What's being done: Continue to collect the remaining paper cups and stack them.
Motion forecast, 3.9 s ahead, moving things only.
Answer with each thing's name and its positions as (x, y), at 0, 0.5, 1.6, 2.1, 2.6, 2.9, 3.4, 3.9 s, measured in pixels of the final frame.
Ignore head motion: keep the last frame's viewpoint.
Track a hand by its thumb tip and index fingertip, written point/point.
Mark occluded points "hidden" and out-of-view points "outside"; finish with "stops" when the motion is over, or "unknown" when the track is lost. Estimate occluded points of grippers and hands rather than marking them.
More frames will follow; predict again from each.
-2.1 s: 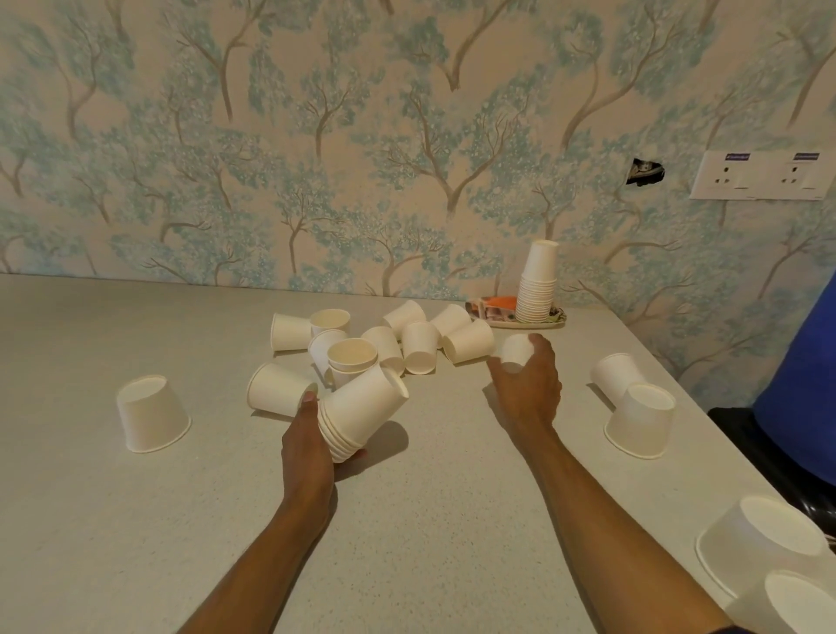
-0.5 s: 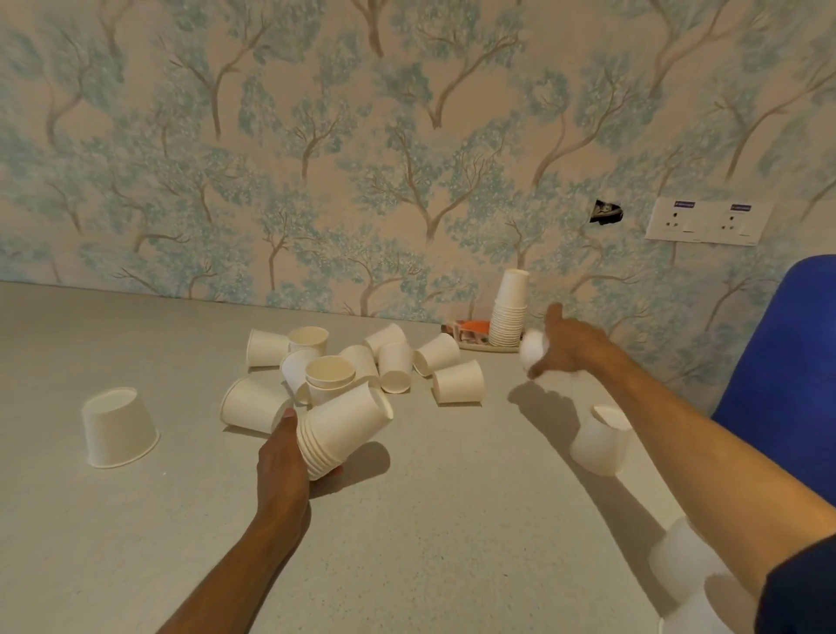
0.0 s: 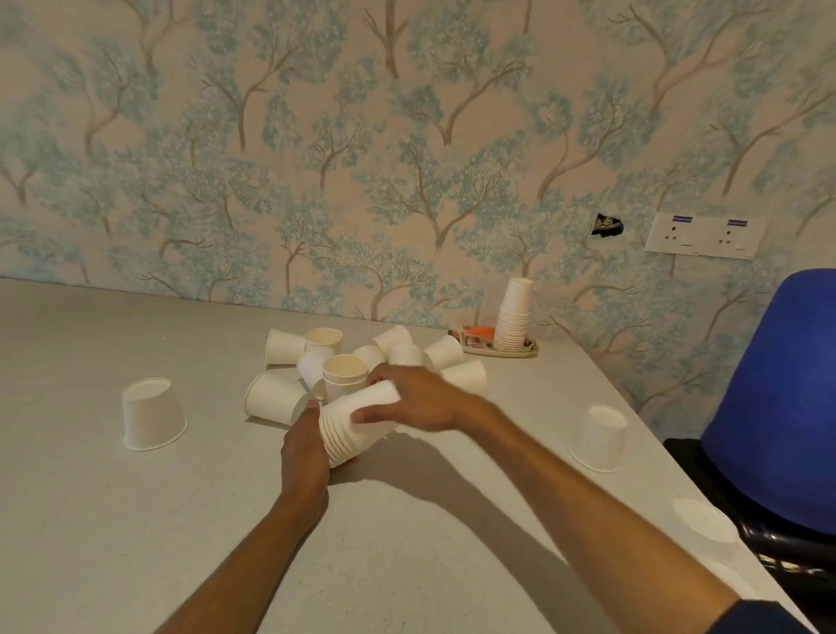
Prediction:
stack of white paper cups: (347, 427) (241, 409) (83, 411) (85, 416) (97, 398) (98, 400) (173, 396) (235, 385)
white paper cup: (276, 399) (276, 399) (235, 377) (72, 382) hidden hidden hidden hidden
white paper cup: (153, 413) (153, 413) (153, 413) (153, 413) (153, 413) (173, 390) (172, 370) hidden
left hand: (314, 402)/(320, 407) (187, 412)/(201, 415) (21, 399)/(50, 405) (15, 391)/(63, 399) (12, 405)/(45, 411) (20, 402)/(52, 408) (118, 395)/(146, 400) (177, 391)/(209, 395)
right hand: (353, 417)/(365, 390) (352, 421)/(354, 420) (236, 402)/(271, 368) (100, 384)/(136, 351) (145, 369)/(146, 365) (152, 387)/(179, 364) (160, 369)/(186, 353) (312, 389)/(367, 365)

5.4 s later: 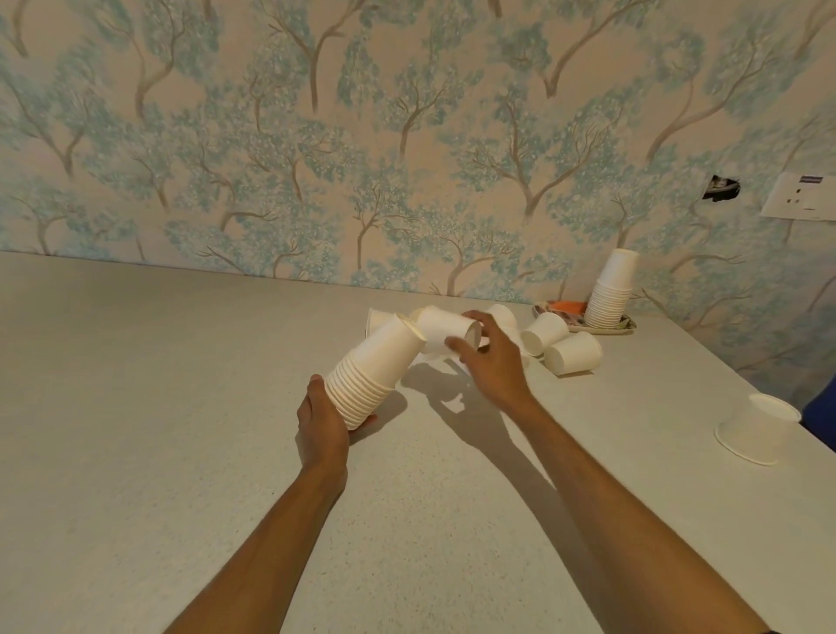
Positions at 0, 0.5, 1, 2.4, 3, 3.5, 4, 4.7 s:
white paper cup: (447, 331) (415, 344) hidden hidden hidden hidden hidden hidden
white paper cup: (513, 349) (513, 349) (513, 349) (473, 319) (428, 338) hidden hidden hidden
white paper cup: (429, 325) (429, 325) (429, 325) (429, 325) (431, 326) (433, 326) (480, 319) (407, 347)
right hand: (450, 336)/(462, 315) (430, 333)/(432, 307) (467, 381)/(481, 348) (489, 324)/(504, 307) (450, 330)/(450, 305) (431, 332)/(439, 332) (467, 347)/(462, 302) (416, 370)/(386, 338)

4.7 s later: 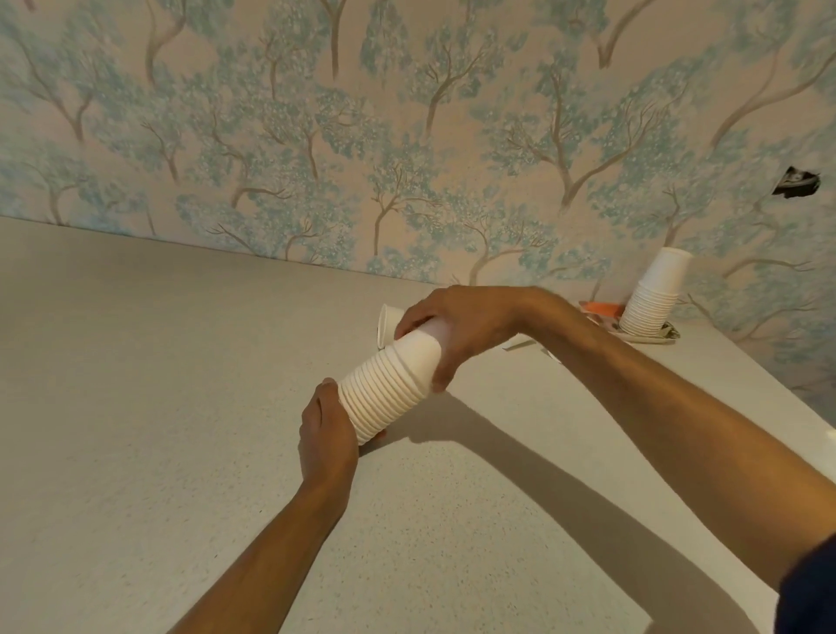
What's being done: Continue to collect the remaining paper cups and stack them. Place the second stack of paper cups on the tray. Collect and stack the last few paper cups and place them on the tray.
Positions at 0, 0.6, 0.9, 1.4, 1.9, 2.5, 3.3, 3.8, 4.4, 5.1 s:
stack of white paper cups: (391, 383) (395, 368) (393, 369) (391, 381) (462, 368) (596, 325) (622, 286) stops
white paper cup: (391, 324) (391, 324) (478, 288) (443, 331) hidden hidden hidden hidden hidden hidden
white paper cup: (612, 365) (612, 365) (612, 365) (612, 365) (612, 365) (612, 365) (612, 365) (612, 365) (599, 374) (535, 371)
left hand: (333, 381)/(341, 385) (324, 378)/(334, 387) (327, 381)/(334, 384) (326, 383)/(339, 387) (416, 390)/(433, 396) (530, 342)/(548, 352) (536, 359)/(536, 361) (531, 361)/(532, 362) (541, 377)/(539, 375) (558, 382)/(522, 347)
right hand: (431, 380)/(398, 339) (417, 349)/(419, 333) (486, 272)/(487, 273) (438, 328)/(446, 297) (448, 392)/(471, 345) (564, 383)/(608, 320) (592, 312)/(637, 290) (600, 304)/(628, 304) (604, 395)/(598, 350) (565, 338)/(559, 339)

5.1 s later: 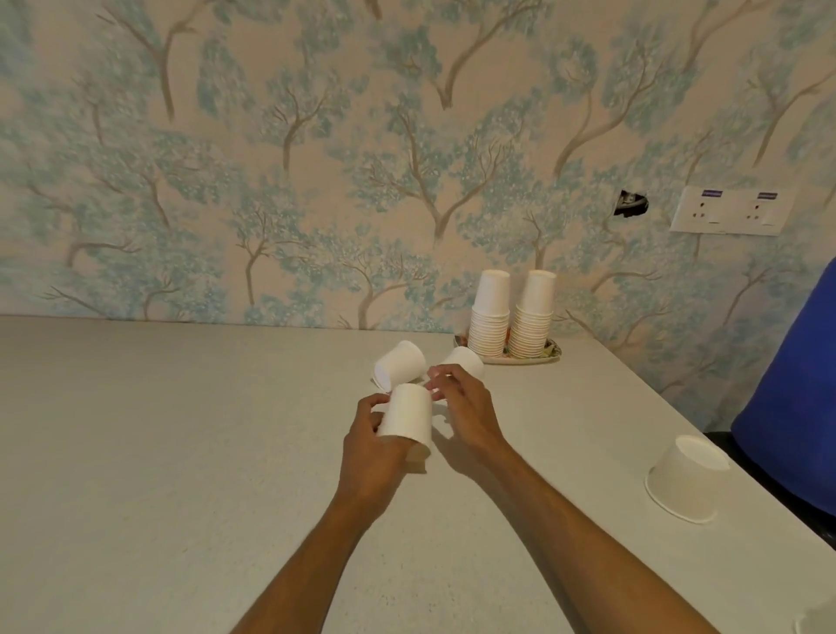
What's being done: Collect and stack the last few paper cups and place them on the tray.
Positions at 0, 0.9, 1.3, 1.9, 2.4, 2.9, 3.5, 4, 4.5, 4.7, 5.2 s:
white paper cup: (408, 417) (390, 405) (379, 405) (375, 408) (377, 400) (371, 396) (348, 386) (354, 384) (381, 396) (395, 397) (413, 378)
white paper cup: (462, 363) (449, 367) (457, 365) (407, 392) hidden hidden hidden hidden hidden hidden hidden
white paper cup: (400, 365) (400, 365) (400, 365) (400, 365) (404, 357) (439, 375) (391, 398) (418, 376) (426, 379) hidden hidden
left hand: (425, 429)/(389, 394) (409, 419)/(378, 392) (379, 410)/(355, 398) (368, 393)/(367, 394) (357, 390)/(360, 395) (355, 386)/(355, 395) (336, 386)/(341, 391) (358, 388)/(336, 390) (387, 401)/(367, 387) (400, 405)/(380, 384) (408, 380)/(381, 369)
right hand: (432, 378)/(428, 379) (414, 372)/(463, 342) (453, 355)/(470, 346) (423, 376)/(401, 379) (399, 367)/(427, 351) (455, 364)/(454, 358) (407, 365)/(409, 384) (429, 371)/(425, 374) (439, 367)/(434, 367) (407, 379)/(403, 377) (403, 389)/(432, 366)

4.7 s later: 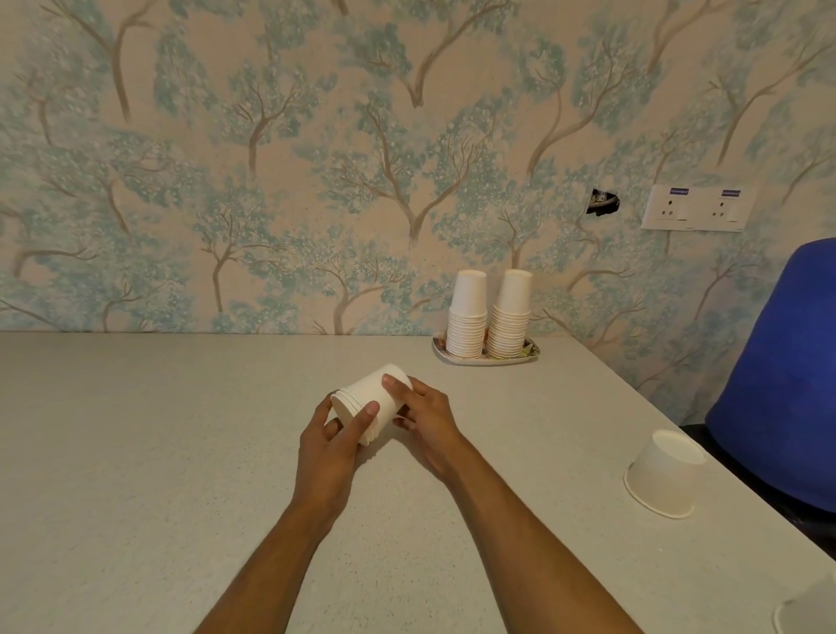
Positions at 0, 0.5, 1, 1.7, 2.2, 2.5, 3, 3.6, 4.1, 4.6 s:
white paper cup: (370, 403) (388, 383) (487, 291) (467, 280) hidden hidden hidden hidden hidden hidden
white paper cup: (810, 610) (810, 610) (810, 610) (810, 610) (810, 610) (810, 610) (810, 610) outside outside hidden
left hand: (374, 411)/(355, 390) (380, 385)/(355, 374) (417, 402)/(403, 398) (416, 415)/(403, 404) (399, 430)/(400, 431) (426, 497)/(425, 499) outside outside outside outside
right hand: (381, 383)/(378, 381) (377, 395)/(408, 369) (460, 301)/(513, 281) (458, 288)/(477, 263) (513, 283)/(524, 264) (710, 388)/(698, 352) outside outside outside outside

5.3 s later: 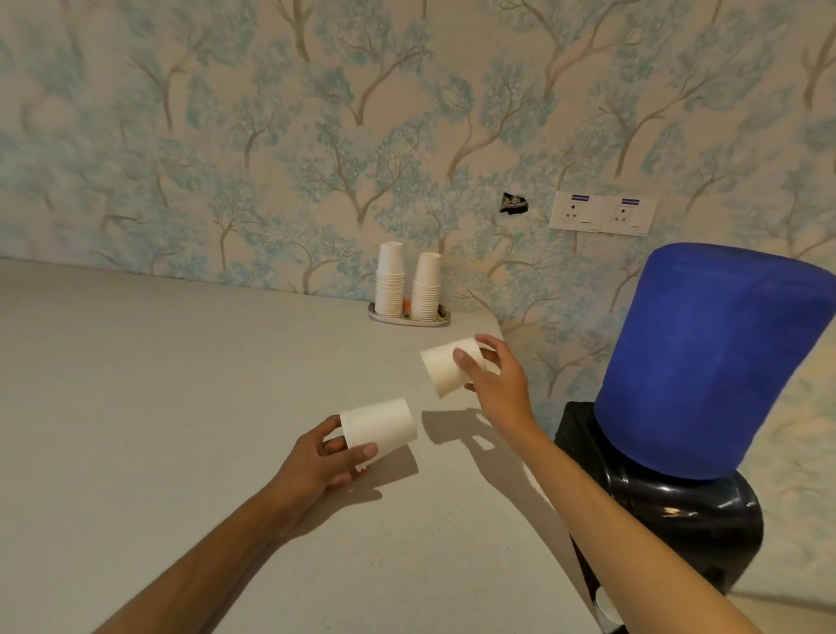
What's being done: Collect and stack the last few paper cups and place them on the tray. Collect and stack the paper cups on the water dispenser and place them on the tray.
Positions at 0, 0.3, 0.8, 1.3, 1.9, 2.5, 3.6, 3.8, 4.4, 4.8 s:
white paper cup: (378, 427) (392, 416) (456, 397) (480, 343) (461, 244) (429, 258) hidden hidden hidden hidden
white paper cup: (452, 366) (430, 399) hidden hidden hidden hidden hidden hidden hidden hidden
left hand: (375, 458)/(371, 420) (414, 441)/(393, 402) (460, 439)/(441, 388) (494, 383)/(451, 344) (458, 360)/(438, 354) (452, 362)/(436, 355) (553, 426)/(530, 420) (680, 487)/(654, 475) (656, 604)/(653, 612) outside
right hand: (461, 353)/(476, 336) (435, 388)/(443, 365) (441, 405)/(472, 379) (473, 359)/(501, 323) (449, 256)/(472, 240) (421, 274)/(440, 253) (570, 461)/(566, 451) (637, 572)/(636, 563) outside/(666, 622) outside/(618, 610)

